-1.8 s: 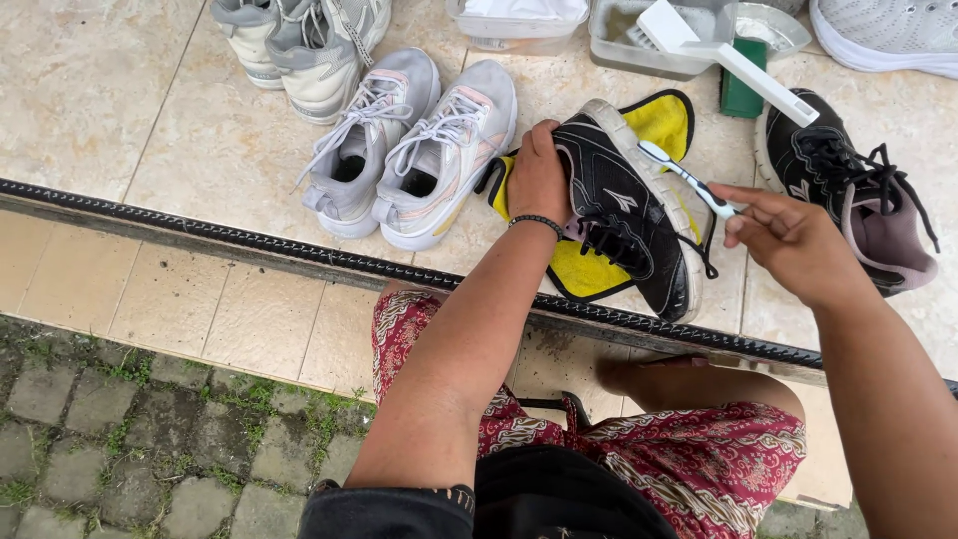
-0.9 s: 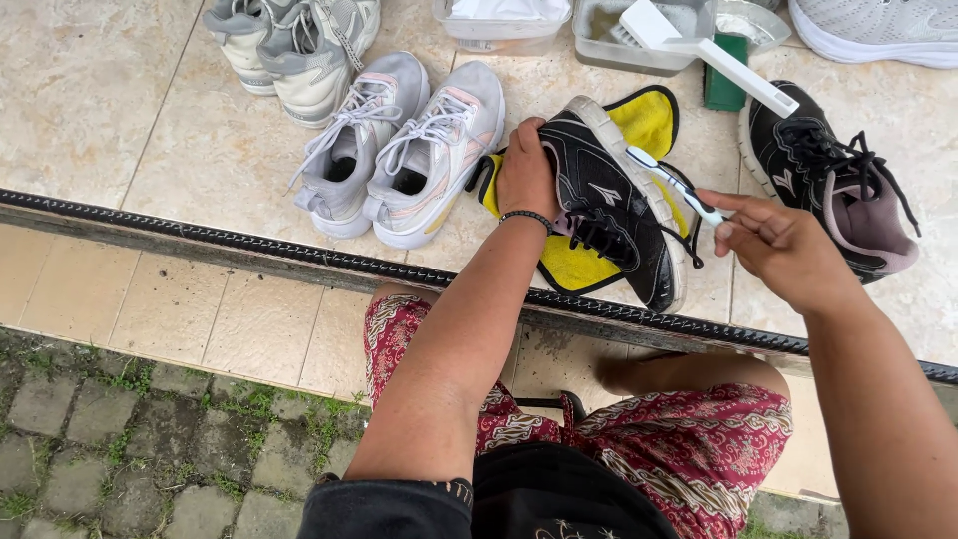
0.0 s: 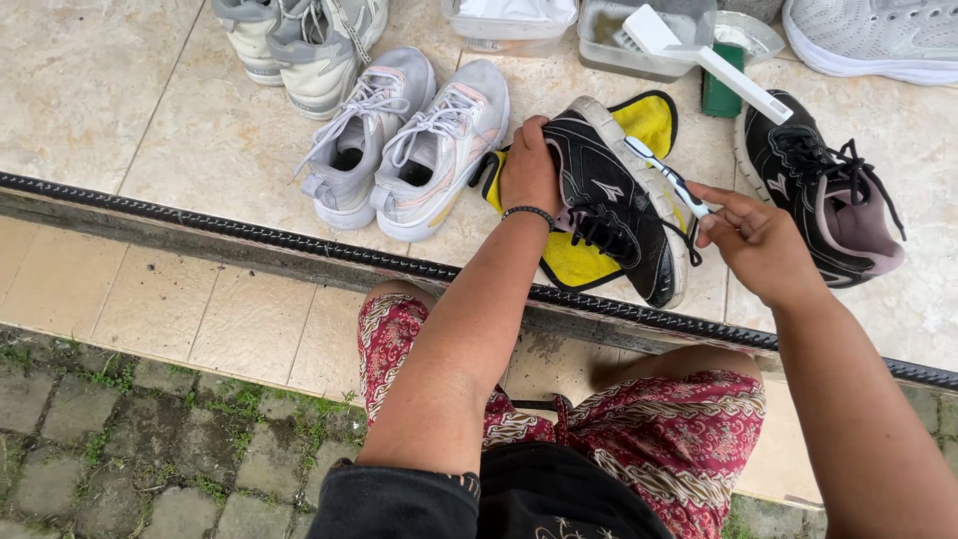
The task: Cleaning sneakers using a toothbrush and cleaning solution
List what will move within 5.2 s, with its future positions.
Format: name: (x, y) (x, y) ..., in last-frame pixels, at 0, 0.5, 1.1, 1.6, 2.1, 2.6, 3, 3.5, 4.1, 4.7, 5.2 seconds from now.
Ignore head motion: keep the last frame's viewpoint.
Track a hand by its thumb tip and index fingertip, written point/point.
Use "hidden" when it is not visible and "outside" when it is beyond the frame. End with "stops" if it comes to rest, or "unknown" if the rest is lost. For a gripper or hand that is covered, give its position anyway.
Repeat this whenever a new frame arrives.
black sneaker with white sole: (617, 201) (613, 199) (585, 200) (573, 208) (579, 222) (581, 233) (575, 234) (583, 234) (586, 235) (591, 234) (594, 233)
blue and white toothbrush: (669, 177) (669, 174) (690, 171) (661, 107) (671, 18) (609, 57) (630, 53) (634, 58) (653, 62) (654, 61) (647, 55)
yellow and grey cloth: (584, 222) (584, 222) (584, 222) (630, 195) (645, 195) (630, 225) (626, 227) (632, 219) stops
left hand: (546, 155)/(544, 123) (547, 155)/(543, 123) (524, 145)/(527, 119) (530, 133)/(541, 107) (548, 147)/(552, 126) (545, 148)/(548, 133) (546, 140)/(551, 134) (550, 144)/(557, 134) (557, 153)/(560, 138) stops
right hand: (704, 221)/(688, 189) (705, 215)/(690, 183) (689, 202)/(683, 211) (652, 153)/(667, 160) (613, 85)/(637, 95) (581, 116)/(584, 119) (593, 104)/(595, 116) (599, 111)/(597, 117) (611, 117)/(607, 123) (615, 117)/(610, 122) (608, 124)/(621, 120)

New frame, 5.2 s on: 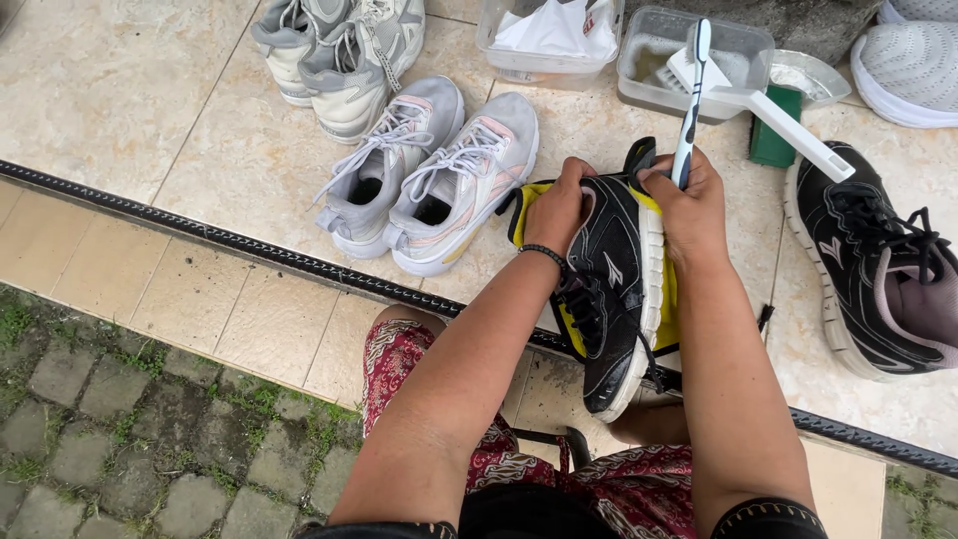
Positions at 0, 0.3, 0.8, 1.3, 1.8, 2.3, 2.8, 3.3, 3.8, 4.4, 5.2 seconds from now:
black sneaker with white sole: (618, 287) (618, 288) (619, 287) (621, 289) (619, 289) (621, 291) (612, 285) (619, 269) stops
blue and white toothbrush: (692, 105) (700, 125) (736, 120) (684, 108) (719, 122) (686, 115) (750, 122) (721, 159) (753, 124) (701, 170) (682, 175)
yellow and grey cloth: (666, 284) (673, 277) (674, 274) (666, 274) (668, 273) (669, 274) (671, 257) (675, 271) (681, 247) (689, 278) (685, 280)
left hand: (589, 197)/(591, 181) (587, 198)/(590, 182) (588, 200)/(588, 181) (588, 200)/(591, 183) (587, 200)/(588, 182) (588, 199)/(587, 179) (572, 195)/(574, 177) (563, 191)/(563, 174) (572, 190)/(568, 172) (564, 188)/(565, 172) (556, 178)/(564, 174)
right hand: (643, 173)/(658, 170) (659, 192)/(673, 189) (662, 190)/(682, 187) (633, 167)/(637, 161) (650, 181)/(642, 179) (630, 170)/(633, 173) (694, 172)/(662, 173) (653, 201)/(661, 184) (686, 171)/(694, 177) (652, 241)/(665, 224) (647, 244)/(660, 224)

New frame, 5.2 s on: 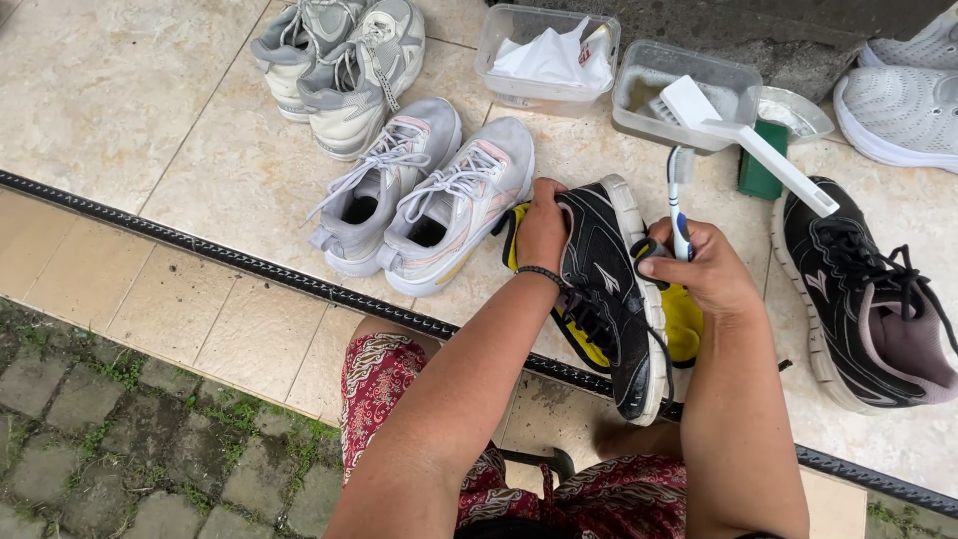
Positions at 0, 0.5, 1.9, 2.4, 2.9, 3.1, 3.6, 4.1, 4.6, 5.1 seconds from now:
black sneaker with white sole: (615, 292) (615, 293) (612, 317) (608, 318) (600, 314) (592, 300) (588, 288) (579, 290) stops
blue and white toothbrush: (677, 205) (703, 207) (707, 156) (684, 153) (690, 161) (697, 159) (666, 188) (647, 227) (648, 205) (643, 238)
yellow and grey cloth: (678, 308) (683, 314) (673, 297) (671, 303) (663, 299) (652, 295) (668, 301) stops
left hand: (552, 203)/(560, 199) (559, 211)/(559, 197) (588, 227)/(590, 206) (585, 225)/(588, 204) (578, 215)/(584, 201) (573, 206)/(570, 194) (568, 205)/(559, 183) (557, 194)/(549, 186) (566, 199)/(555, 189) (551, 192)/(551, 191)
right hand: (641, 272)/(654, 252) (652, 276)/(671, 259) (657, 184)/(654, 186) (648, 181)/(642, 202) (650, 178)/(637, 184) (654, 185)/(655, 196) (680, 216)/(680, 195) (662, 239)/(656, 225) (661, 220)/(656, 205) (651, 248)/(650, 231)

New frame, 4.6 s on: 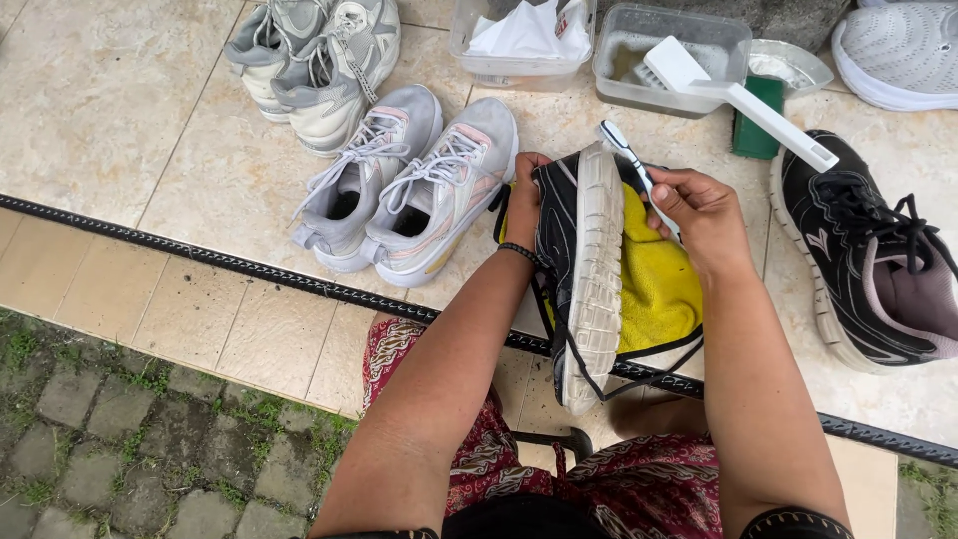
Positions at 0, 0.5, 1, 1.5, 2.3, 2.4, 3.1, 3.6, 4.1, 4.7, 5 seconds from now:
black sneaker with white sole: (581, 273) (576, 270) (575, 268) (604, 251) (596, 255) (596, 256) (595, 258) (596, 260) stops
blue and white toothbrush: (641, 175) (637, 210) (633, 202) (644, 172) (631, 204) (632, 203) (637, 191) (634, 230) (634, 175) stops
left hand: (559, 177)/(547, 167) (543, 171)/(544, 170) (541, 164)/(539, 166) (546, 178)/(541, 160) (553, 172)/(559, 141) (563, 167)/(560, 143) (557, 163)/(560, 146) (557, 168)/(561, 151) (555, 161)/(564, 149) (546, 158)/(563, 148) (535, 160)/(554, 151)
right hand: (655, 189)/(649, 174) (646, 219)/(643, 202) (648, 216)/(642, 198) (637, 222)/(646, 184) (649, 218)/(644, 203) (647, 216)/(641, 201) (651, 205)/(646, 192) (653, 239)/(640, 228) (649, 186)/(643, 173) (646, 196)/(641, 184) (647, 197)/(642, 183)

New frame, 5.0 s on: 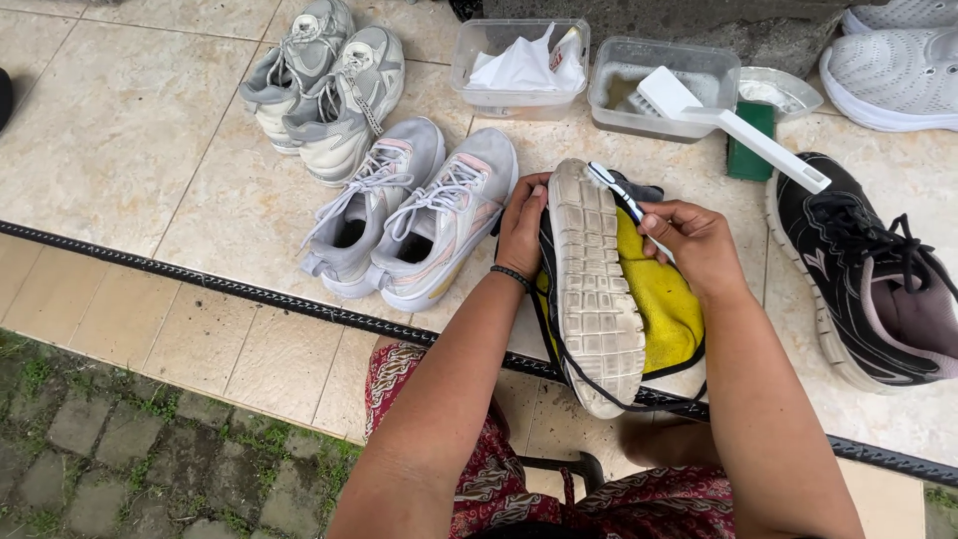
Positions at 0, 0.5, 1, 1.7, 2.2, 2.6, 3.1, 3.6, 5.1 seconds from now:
black sneaker with white sole: (591, 286) (584, 286) (573, 285) (563, 283) (569, 291) (568, 287) (576, 291) (576, 289) (589, 300)
blue and white toothbrush: (629, 205) (640, 231) (641, 230) (640, 275) (645, 232) (637, 269) (636, 257) (653, 186) (609, 138)
yellow and grey cloth: (653, 295) (653, 295) (653, 295) (653, 295) (653, 295) (653, 295) (653, 295) (641, 290) (591, 260)
left hand: (534, 186)/(553, 177) (526, 186)/(546, 176) (524, 187)/(542, 172) (522, 184)/(544, 177) (521, 186)/(540, 175) (525, 185)/(543, 174) (533, 185)/(554, 178) (527, 183)/(549, 176) (555, 187)/(564, 185)
right hand: (644, 220)/(639, 206) (654, 242)/(650, 227) (655, 240)/(649, 228) (662, 284)/(649, 276) (659, 247)/(654, 231) (657, 278)/(652, 263) (651, 269)/(645, 252) (633, 228)/(646, 200) (584, 162)/(590, 169)

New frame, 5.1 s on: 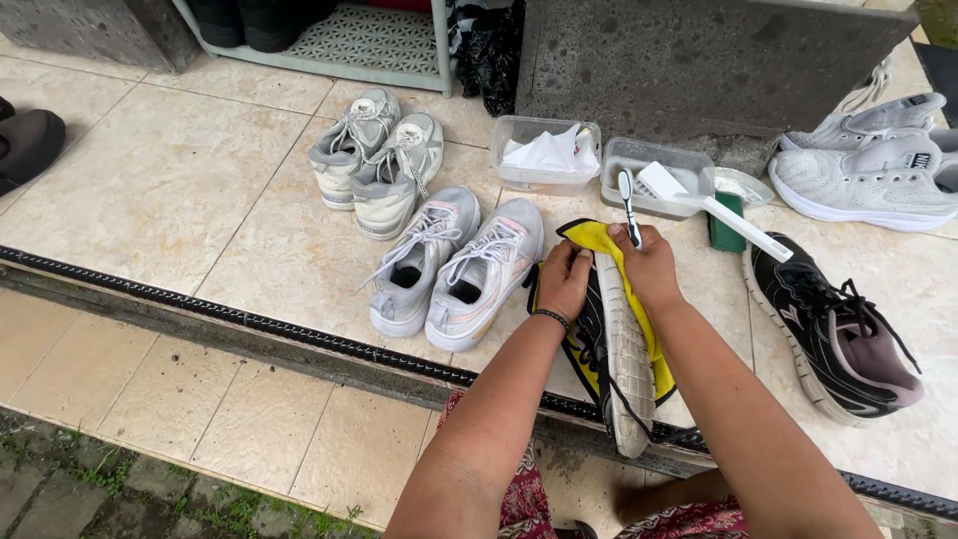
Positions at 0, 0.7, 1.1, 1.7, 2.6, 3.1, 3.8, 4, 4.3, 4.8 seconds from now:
blue and white toothbrush: (630, 211) (646, 238) (665, 335) (655, 266) (622, 247) (659, 237) (664, 247) (637, 266) (675, 239) (645, 272)
yellow and grey cloth: (636, 304) (642, 319) (632, 318) (644, 306) (679, 351) (662, 347) (663, 343) (674, 361) (666, 331) (670, 355)
right hand: (610, 229)/(612, 236) (637, 260)/(631, 250) (630, 353)/(640, 347) (637, 291)/(642, 284) (616, 257)/(624, 253) (634, 253)/(636, 252) (654, 268)/(654, 273) (628, 272)/(635, 273) (645, 253)/(643, 249) (632, 278)/(642, 279)

